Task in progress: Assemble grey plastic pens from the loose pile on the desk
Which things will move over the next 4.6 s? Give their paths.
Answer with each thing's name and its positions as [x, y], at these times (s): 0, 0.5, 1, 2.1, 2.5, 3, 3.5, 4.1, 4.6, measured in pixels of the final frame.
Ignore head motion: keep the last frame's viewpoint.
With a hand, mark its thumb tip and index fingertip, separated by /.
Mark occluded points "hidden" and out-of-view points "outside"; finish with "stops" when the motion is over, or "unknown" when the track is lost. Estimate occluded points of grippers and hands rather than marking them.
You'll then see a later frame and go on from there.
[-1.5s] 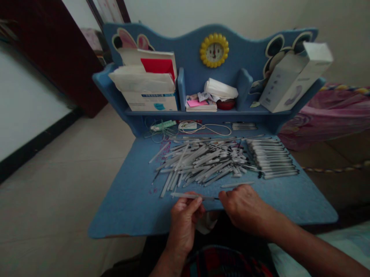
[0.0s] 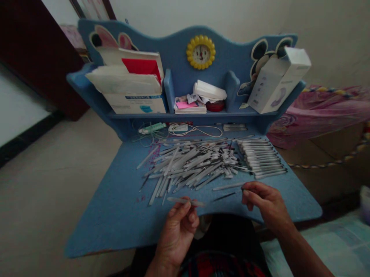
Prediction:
translucent grey pen barrel: [186, 202] [190, 206] [189, 206] [188, 187] [189, 160] [188, 151] [183, 153] [181, 154] [179, 154]
pen ink refill: [238, 188] hidden hidden [209, 180] [210, 158] [208, 151] [203, 151] [200, 150] [200, 151]
left hand: [192, 205]/[188, 201] [195, 208]/[193, 205] [194, 205]/[195, 208] [192, 186]/[188, 186] [193, 160]/[188, 160] [192, 151]/[189, 152] [187, 152]/[184, 154] [184, 152]/[181, 154] [183, 153]/[180, 155]
right hand: [243, 191]/[242, 191] [214, 207]/[208, 203] [211, 210]/[206, 203] [210, 185]/[206, 181] [210, 162]/[207, 159] [208, 155]/[205, 158] [203, 153]/[201, 159] [200, 152]/[201, 160] [200, 152]/[201, 161]

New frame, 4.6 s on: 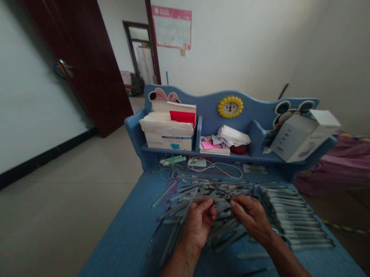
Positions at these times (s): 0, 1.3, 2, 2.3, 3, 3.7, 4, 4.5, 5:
translucent grey pen barrel: [208, 200] [207, 199] [204, 197] [205, 196] [205, 196] [205, 191] [205, 190] [206, 192] [210, 192]
pen ink refill: [231, 200] [224, 200] hidden hidden hidden hidden hidden hidden hidden
left hand: [213, 200]/[209, 200] [212, 199]/[207, 198] [210, 197]/[205, 196] [210, 196]/[205, 196] [210, 197]/[205, 196] [211, 194]/[206, 191] [208, 191]/[204, 190] [207, 193]/[206, 191] [215, 197]/[214, 196]
right hand: [232, 203]/[233, 214] [226, 203]/[225, 205] [222, 193]/[226, 205] [223, 193]/[226, 204] [221, 196]/[222, 202] [220, 189]/[220, 200] [222, 198]/[222, 208] [276, 219]/[276, 225] [266, 229]/[263, 228]

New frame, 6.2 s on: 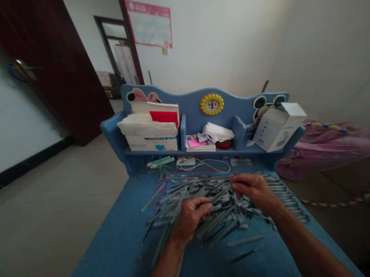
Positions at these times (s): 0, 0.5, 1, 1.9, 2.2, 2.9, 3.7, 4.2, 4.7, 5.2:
translucent grey pen barrel: [208, 203] [209, 202] [210, 204] [211, 194] [242, 166] hidden hidden hidden hidden hidden
translucent pen cap: [229, 185] [224, 186] [222, 190] [219, 181] [236, 161] hidden hidden hidden hidden hidden
left hand: [211, 205]/[212, 205] [210, 205]/[212, 210] [211, 206]/[212, 212] [211, 198]/[213, 206] [201, 192]/[202, 192] [174, 188]/[175, 187] [171, 187]/[170, 187] [173, 187]/[172, 188] [177, 188]/[177, 189] [184, 189]/[184, 189]
right hand: [232, 187]/[229, 185] [225, 187]/[227, 188] [225, 187]/[225, 188] [212, 193]/[211, 196] [240, 170]/[240, 171] [238, 176]/[238, 179] [231, 186]/[228, 186] [228, 181]/[226, 182] [229, 182]/[227, 183] [226, 181]/[224, 185]

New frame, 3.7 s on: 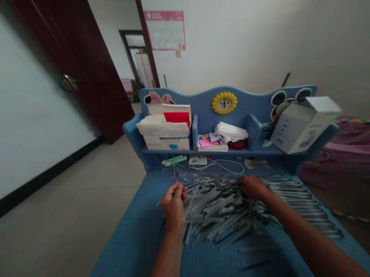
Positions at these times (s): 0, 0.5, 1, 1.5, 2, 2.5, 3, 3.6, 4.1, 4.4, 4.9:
translucent grey pen barrel: hidden hidden hidden [230, 174] [212, 195] [202, 194] [200, 193] stops
translucent pen cap: hidden hidden hidden [222, 166] [202, 186] [186, 185] [184, 187] stops
left hand: [183, 184]/[182, 184] [185, 184]/[184, 185] [189, 185]/[189, 186] [195, 186]/[196, 187] [211, 199]/[212, 193] [198, 192]/[198, 189] [197, 191]/[196, 191] stops
right hand: [244, 187]/[241, 187] [241, 182]/[238, 182] [242, 183]/[240, 184] [238, 181]/[237, 185] [220, 203]/[220, 205] [219, 204]/[222, 215] [217, 203]/[223, 205] [217, 195]/[220, 202] [218, 194]/[220, 202] [218, 194]/[220, 199] [216, 201]/[222, 196]

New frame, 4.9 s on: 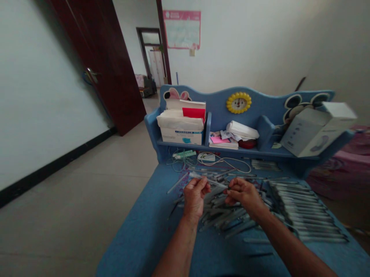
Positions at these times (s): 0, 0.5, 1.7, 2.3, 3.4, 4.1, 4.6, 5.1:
translucent grey pen barrel: [209, 181] [207, 179] [190, 175] [220, 193] [222, 212] [224, 257] [221, 263] [217, 269]
translucent pen cap: [194, 175] [192, 174] [176, 172] [212, 179] hidden [247, 233] [247, 228] [247, 223]
small black pen end plug: [228, 187] [229, 187] [244, 188] [242, 188] hidden hidden hidden hidden
left hand: [207, 179]/[206, 180] [205, 178]/[203, 181] [187, 172]/[185, 174] [220, 187]/[222, 181] [232, 201]/[228, 206] [246, 242]/[239, 252] outside [232, 231]/[229, 250]
right hand: [225, 190]/[230, 187] [227, 189]/[231, 188] [244, 190]/[248, 188] [240, 190]/[245, 189] [232, 184]/[242, 197] [253, 237]/[276, 247] [276, 272]/outside [252, 224]/[261, 248]

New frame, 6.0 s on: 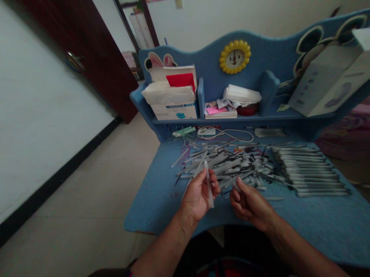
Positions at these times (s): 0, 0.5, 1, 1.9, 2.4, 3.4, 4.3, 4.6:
translucent grey pen barrel: [209, 185] [210, 192] [216, 189] [226, 184] [205, 163] [222, 169] [212, 169] [214, 170]
translucent pen cap: [236, 185] [255, 180] hidden hidden hidden hidden hidden hidden
thin black ink refill: hidden hidden [268, 184] [242, 189] [237, 181] [233, 177] hidden hidden
left hand: [207, 170]/[212, 173] [215, 178]/[218, 183] [219, 175]/[223, 180] [227, 171]/[231, 176] [199, 155]/[203, 155] [212, 161]/[213, 161] [205, 162]/[203, 164] [208, 163]/[206, 164]
right hand: [237, 178]/[236, 200] [252, 177]/[263, 196] [268, 179]/[281, 191] [242, 190]/[239, 188] [258, 195]/[256, 194] [236, 184]/[235, 182] [242, 180]/[240, 173] [240, 177]/[240, 175]

